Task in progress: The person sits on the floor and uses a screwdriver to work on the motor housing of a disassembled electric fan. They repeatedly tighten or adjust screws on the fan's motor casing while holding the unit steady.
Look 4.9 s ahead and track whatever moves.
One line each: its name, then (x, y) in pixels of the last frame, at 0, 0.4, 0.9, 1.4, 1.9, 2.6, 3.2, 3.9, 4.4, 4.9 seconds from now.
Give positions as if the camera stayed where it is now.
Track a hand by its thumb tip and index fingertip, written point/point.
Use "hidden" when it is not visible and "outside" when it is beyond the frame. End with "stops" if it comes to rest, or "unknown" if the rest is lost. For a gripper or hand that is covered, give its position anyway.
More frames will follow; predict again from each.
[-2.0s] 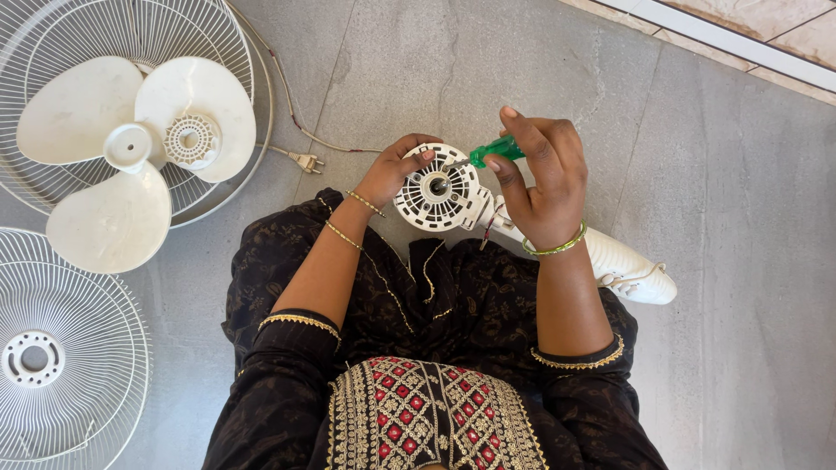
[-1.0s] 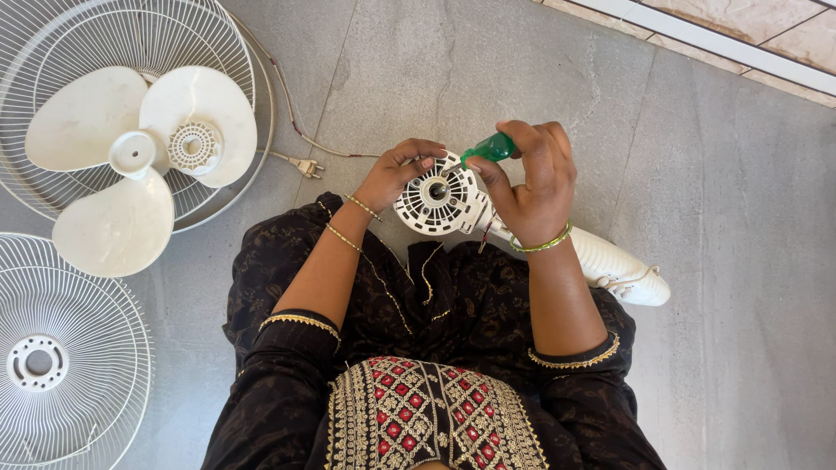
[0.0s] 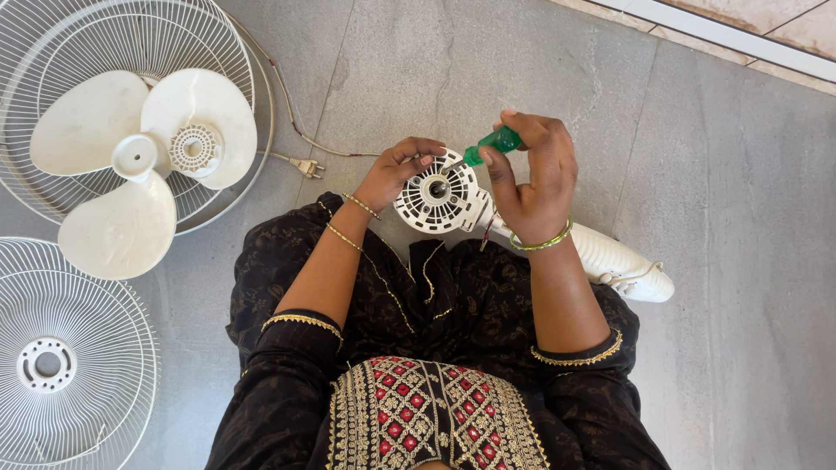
right hand: (476, 149)/(509, 115) (489, 147)/(508, 95) (488, 145)/(494, 112) (484, 147)/(494, 107) (478, 149)/(498, 109) (481, 146)/(503, 102) (489, 146)/(504, 95) (479, 147)/(516, 96) (468, 159)/(501, 102) (477, 148)/(499, 97)

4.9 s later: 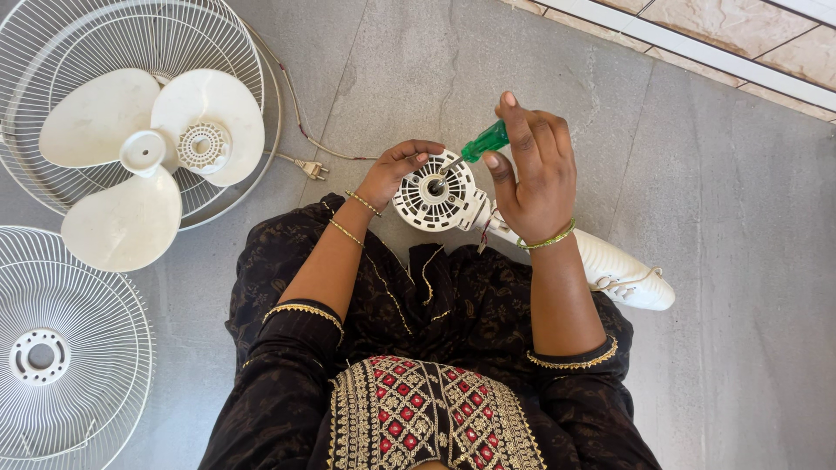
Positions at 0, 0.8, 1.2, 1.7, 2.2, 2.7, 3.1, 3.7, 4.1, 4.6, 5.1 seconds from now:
right hand: (482, 148)/(505, 99) (486, 143)/(502, 102) (463, 159)/(488, 131) (481, 142)/(499, 99) (479, 148)/(516, 96) (478, 148)/(501, 104) (487, 145)/(505, 99) (468, 151)/(485, 109) (450, 154)/(482, 135) (477, 146)/(488, 107) (471, 147)/(512, 109)

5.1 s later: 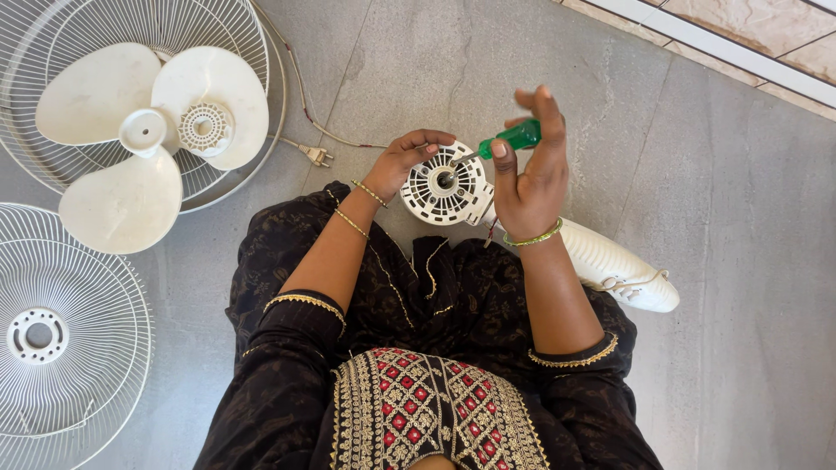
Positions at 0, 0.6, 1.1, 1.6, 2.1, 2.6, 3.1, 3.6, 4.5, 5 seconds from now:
green-handled screwdriver: (499, 144) (499, 149) (495, 143) (492, 143) (500, 160) (497, 145) (499, 150) (491, 150) (606, 147) (693, 231)
right hand: (491, 139)/(537, 101) (487, 138)/(520, 108) (482, 138)/(521, 120) (509, 139)/(509, 108) (477, 150)/(515, 141) (489, 148)/(517, 109) (471, 142)/(521, 119) (489, 153)/(502, 126) (607, 141)/(654, 132) (705, 219)/(726, 214)

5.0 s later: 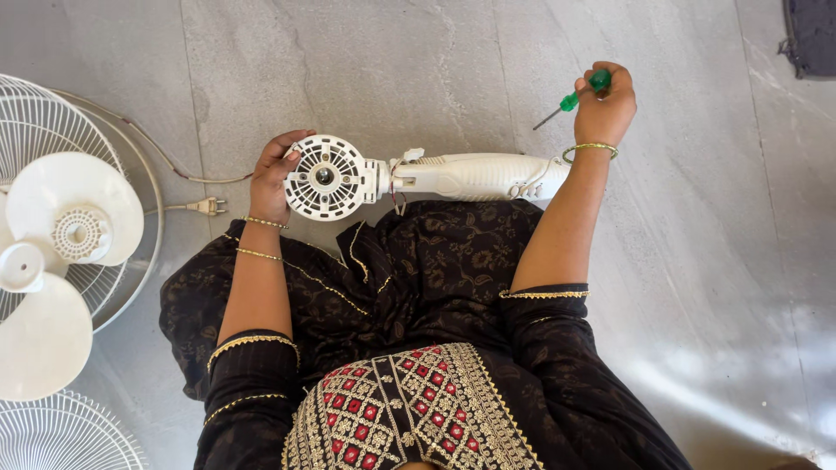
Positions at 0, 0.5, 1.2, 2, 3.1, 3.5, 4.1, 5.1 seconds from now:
green-handled screwdriver: (576, 98) (676, 108) (584, 123) (582, 122) (403, 118) (373, 130) (378, 131) (386, 130)
white fan motor housing and stand: (408, 176) (405, 159) (399, 144) (398, 144) (385, 137) (388, 135) stops
small metal screw: hidden hidden (520, 150) (520, 152) (325, 174) (320, 179) (327, 178) (337, 178)
left hand: (298, 155)/(303, 136) (284, 158)/(276, 136) (276, 159)/(276, 144) (276, 159)/(275, 143) (299, 149)/(301, 132) (306, 151)/(306, 134) stops
right hand: (581, 81)/(596, 66) (704, 90)/(728, 86) (598, 107)/(610, 102) (596, 106)/(607, 101) (424, 94)/(448, 64) (385, 113)/(401, 86) (390, 116)/(401, 91) (398, 113)/(408, 90)

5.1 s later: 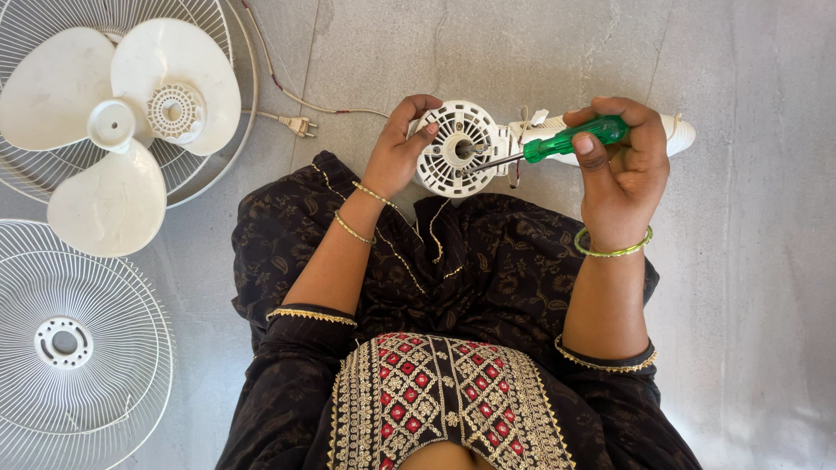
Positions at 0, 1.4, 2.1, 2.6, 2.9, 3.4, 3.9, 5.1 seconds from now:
green-handled screwdriver: (551, 146) (532, 155) (530, 160) (523, 158) (520, 160) (519, 155) (516, 159) (511, 157)
right hand: (576, 135)/(598, 113) (536, 148)/(580, 112) (524, 158)/(569, 125) (518, 164)/(562, 109) (545, 163)/(561, 111) (531, 159)/(584, 96) (518, 166)/(558, 109) (528, 160)/(555, 112)

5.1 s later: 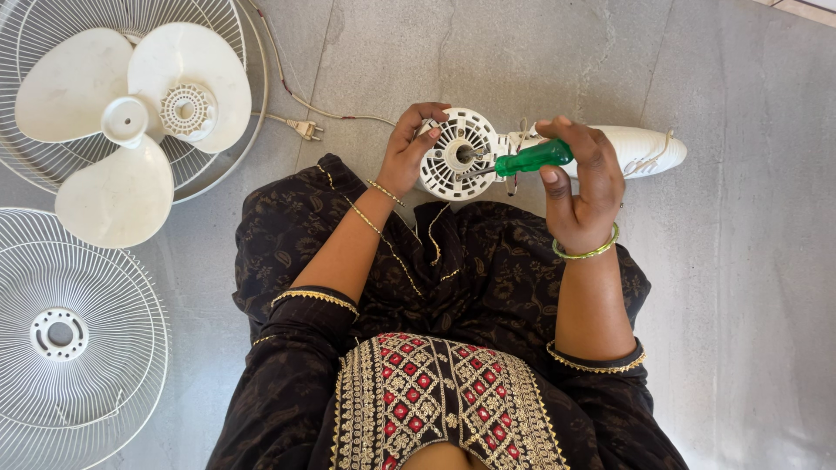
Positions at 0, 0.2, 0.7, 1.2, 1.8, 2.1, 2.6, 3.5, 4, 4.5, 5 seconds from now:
green-handled screwdriver: (519, 163) (520, 169) (514, 168) (519, 174) (520, 191) (526, 190) (526, 192) (510, 175) (517, 183) (519, 173) (512, 183)
right hand: (534, 167)/(561, 122) (522, 179)/(564, 138) (528, 173)/(556, 143) (527, 189)/(562, 155) (529, 187)/(573, 192) (542, 178)/(587, 203) (526, 189)/(581, 199) (509, 176)/(528, 147) (500, 196)/(543, 156) (513, 183)/(561, 150) (511, 191)/(542, 161)

